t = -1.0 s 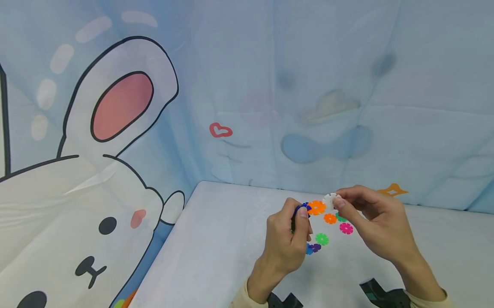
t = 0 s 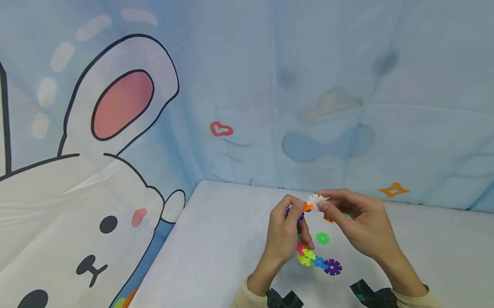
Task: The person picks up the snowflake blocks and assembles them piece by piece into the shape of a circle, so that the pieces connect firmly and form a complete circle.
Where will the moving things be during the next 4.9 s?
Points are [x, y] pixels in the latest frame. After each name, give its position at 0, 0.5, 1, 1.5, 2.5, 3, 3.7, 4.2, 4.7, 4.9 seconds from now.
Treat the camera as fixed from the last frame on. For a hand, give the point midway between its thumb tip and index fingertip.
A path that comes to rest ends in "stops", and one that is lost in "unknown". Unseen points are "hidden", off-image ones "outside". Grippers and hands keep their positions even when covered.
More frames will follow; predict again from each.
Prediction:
multicolored snowflake block chain: [302, 251] [296, 243] [297, 244] [298, 246] [305, 254] [306, 256] [309, 259] [313, 262] [302, 255] [301, 255]
white snowflake block: [316, 202] [285, 196] [287, 196] [292, 197] [303, 202] [304, 204] [306, 207] [308, 209] [291, 206] [290, 207]
dark blue snowflake block: [309, 206] [309, 206] [308, 208] [315, 213] [316, 203] [317, 205] [317, 208] [319, 209] [301, 203] [300, 203]
left hand: [316, 206] [295, 200] [296, 200] [301, 198] [311, 202] [313, 203] [317, 206] [318, 209] [298, 208] [298, 208]
right hand: [332, 200] [330, 200] [318, 208] [324, 214] [330, 204] [334, 208] [334, 208] [334, 206] [352, 200] [346, 210]

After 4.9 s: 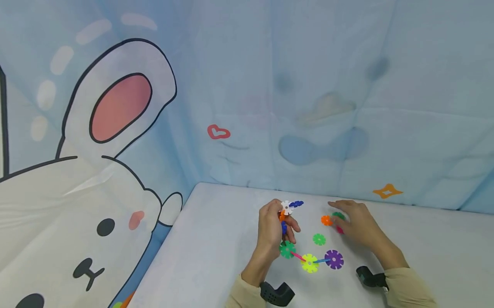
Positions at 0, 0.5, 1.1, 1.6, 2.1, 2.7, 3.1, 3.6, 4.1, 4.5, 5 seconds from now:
multicolored snowflake block chain: [298, 256] [299, 257] [299, 257] [302, 262] [304, 263] [303, 262] [306, 261] [302, 260] [300, 255] [311, 261] [312, 264]
white snowflake block: [286, 208] [288, 211] [289, 209] [294, 210] [298, 212] [294, 213] [291, 214] [288, 215] [288, 213] [287, 220] [288, 222]
dark blue snowflake block: [296, 204] [296, 205] [298, 204] [303, 207] [305, 210] [310, 213] [308, 212] [297, 210] [294, 208] [290, 213] [292, 213]
orange snowflake block: [326, 220] [329, 224] [323, 201] [319, 203] [320, 207] [326, 210] [322, 209] [310, 206] [307, 203] [300, 203] [302, 205]
light green snowflake block: [319, 240] [319, 240] [319, 240] [319, 240] [319, 240] [319, 240] [319, 240] [319, 240] [319, 239] [319, 229] [320, 203]
left hand: [294, 209] [300, 208] [302, 207] [306, 208] [309, 210] [313, 213] [311, 212] [304, 206] [305, 201] [305, 206] [307, 206]
right hand: [342, 211] [340, 222] [336, 200] [331, 202] [331, 208] [335, 212] [332, 210] [335, 208] [329, 239] [331, 230] [330, 207]

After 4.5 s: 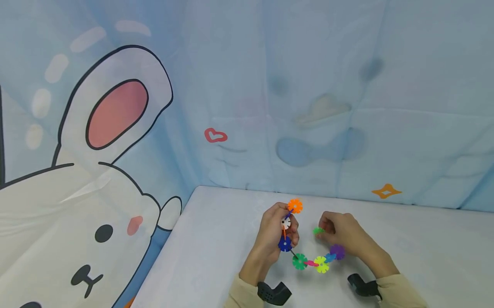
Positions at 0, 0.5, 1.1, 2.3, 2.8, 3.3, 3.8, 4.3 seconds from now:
multicolored snowflake block chain: [310, 264] [311, 267] [317, 270] [316, 269] [316, 272] [319, 272] [323, 282] [324, 280]
white snowflake block: [286, 222] [286, 224] [290, 224] [288, 231] [290, 231] [287, 230] [287, 232] [289, 235]
dark blue snowflake block: [289, 215] [290, 216] [294, 215] [289, 221] [293, 223] [288, 221] [288, 221] [292, 225]
light green snowflake block: [318, 231] [317, 205] [314, 209] [307, 211] stops
teal green snowflake block: [338, 222] [338, 222] [338, 222] [338, 222] [340, 224] [336, 213] [325, 206] [322, 210]
right hand: [330, 231] [328, 208] [328, 212] [355, 212] [351, 222] [348, 211] [339, 203] [335, 206]

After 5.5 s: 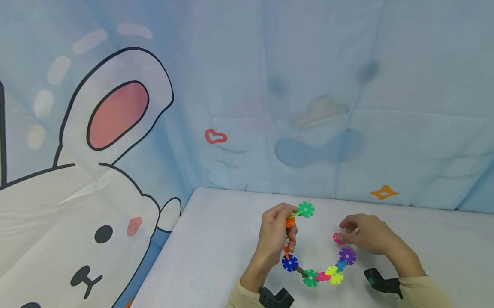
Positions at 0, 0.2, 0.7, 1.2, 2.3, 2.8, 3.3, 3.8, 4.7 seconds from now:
multicolored snowflake block chain: [322, 277] [326, 273] [330, 271] [332, 270] [334, 280] [337, 274] [334, 250] [333, 246] [334, 251]
light green snowflake block: [296, 215] [293, 214] [291, 214] [293, 214] hidden hidden [282, 208] [288, 212] [294, 215]
teal green snowflake block: [306, 210] [303, 208] [300, 206] [300, 205] [305, 211] [303, 210] [288, 200] [294, 203] [302, 209]
pink snowflake block: [339, 238] [338, 239] [337, 225] [331, 203] [320, 213] [316, 211] [300, 199] [307, 204] [315, 212]
left hand: [309, 209] [307, 209] [306, 208] [307, 208] [312, 212] [312, 211] [297, 205] [302, 206] [308, 210]
right hand: [348, 229] [351, 234] [348, 227] [339, 207] [331, 214] [327, 212] [353, 209] [344, 210] [340, 212]

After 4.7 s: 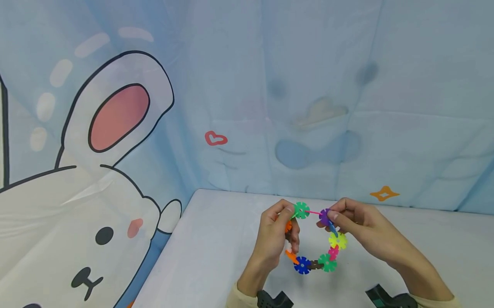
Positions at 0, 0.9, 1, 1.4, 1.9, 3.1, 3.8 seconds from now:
white snowflake block: [287, 246] hidden hidden hidden [295, 238] [311, 230] hidden
dark blue snowflake block: hidden hidden hidden hidden [295, 229] [314, 223] hidden
orange snowflake block: [289, 227] [283, 223] [283, 223] [282, 222] [295, 219] [318, 219] hidden
light green snowflake block: [294, 216] hidden hidden hidden [303, 212] [326, 218] hidden
teal green snowflake block: [302, 210] [304, 211] [304, 211] [304, 211] [311, 207] [335, 219] hidden
pink snowflake block: [314, 213] [316, 212] [316, 212] [316, 214] [322, 211] [343, 225] hidden
left hand: [307, 211] [313, 211] [313, 211] [313, 212] [303, 207] [327, 236] unknown
right hand: [340, 213] [338, 212] [337, 212] [336, 212] [341, 211] [365, 228] unknown

